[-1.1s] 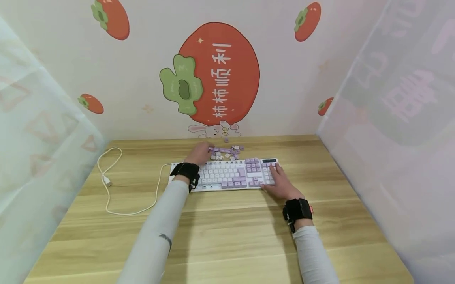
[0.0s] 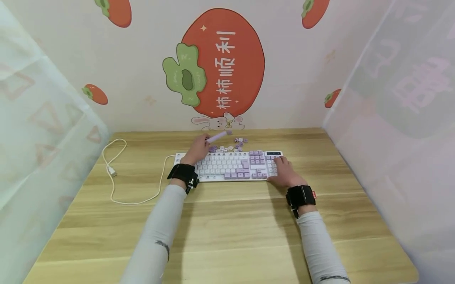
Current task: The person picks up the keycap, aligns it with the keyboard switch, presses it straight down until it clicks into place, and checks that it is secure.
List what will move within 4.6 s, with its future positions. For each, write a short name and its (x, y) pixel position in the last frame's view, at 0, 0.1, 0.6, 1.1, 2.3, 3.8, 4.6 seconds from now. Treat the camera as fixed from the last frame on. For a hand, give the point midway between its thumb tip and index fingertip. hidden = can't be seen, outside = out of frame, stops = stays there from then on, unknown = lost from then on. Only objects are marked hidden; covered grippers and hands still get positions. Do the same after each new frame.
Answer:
long purple spacebar keycap: (217, 137) (215, 138) (212, 153) (211, 163) (209, 175) stops
left hand: (207, 141) (203, 141) (203, 160) (204, 167) (203, 178) (204, 153) (210, 148)

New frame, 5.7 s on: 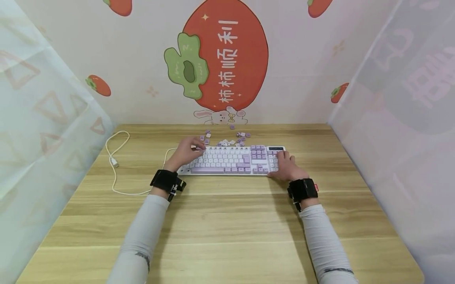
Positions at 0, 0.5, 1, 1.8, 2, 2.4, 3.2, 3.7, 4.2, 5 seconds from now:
wide purple Shift keycap: (198, 148) (185, 155) (176, 159) (176, 159) (177, 162) stops
left hand: (200, 150) (187, 154) (174, 158) (174, 162) (174, 164) (178, 170) (174, 166) stops

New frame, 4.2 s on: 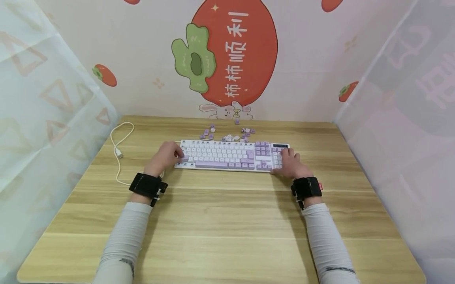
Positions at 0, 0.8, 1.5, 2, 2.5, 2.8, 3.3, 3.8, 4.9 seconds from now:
purple Caps Lock keycap: (206, 132) (206, 132) (206, 132) (206, 132) (206, 132) (207, 131) (206, 131) (204, 130) (187, 149)
left hand: (178, 158) (178, 157) (176, 157) (176, 162) (200, 135) (205, 132) (202, 134) (203, 131) (182, 151)

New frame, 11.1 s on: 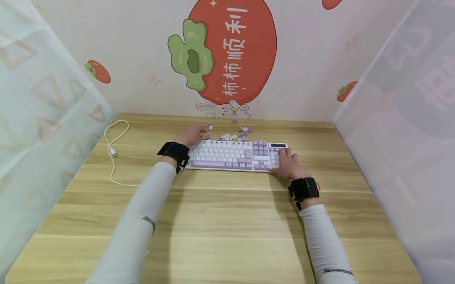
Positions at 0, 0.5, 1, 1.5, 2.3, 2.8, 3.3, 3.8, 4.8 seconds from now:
purple Tab keycap: (208, 136) (208, 135) (206, 131) (197, 135) (179, 149) (179, 149) (178, 149) (179, 149) hidden
left hand: (201, 135) (208, 135) (204, 133) (197, 133) (175, 146) (174, 148) (172, 149) (172, 152) (204, 141)

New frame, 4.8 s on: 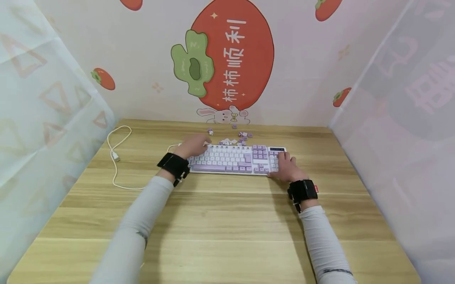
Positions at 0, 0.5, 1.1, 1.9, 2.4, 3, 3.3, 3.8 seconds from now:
small purple keycap: (220, 143) (220, 142) (219, 142) (215, 139) (210, 146) (207, 146) (206, 143) (203, 141)
left hand: (205, 145) (218, 147) (216, 142) (214, 139) (209, 146) (205, 146) (204, 143) (202, 141)

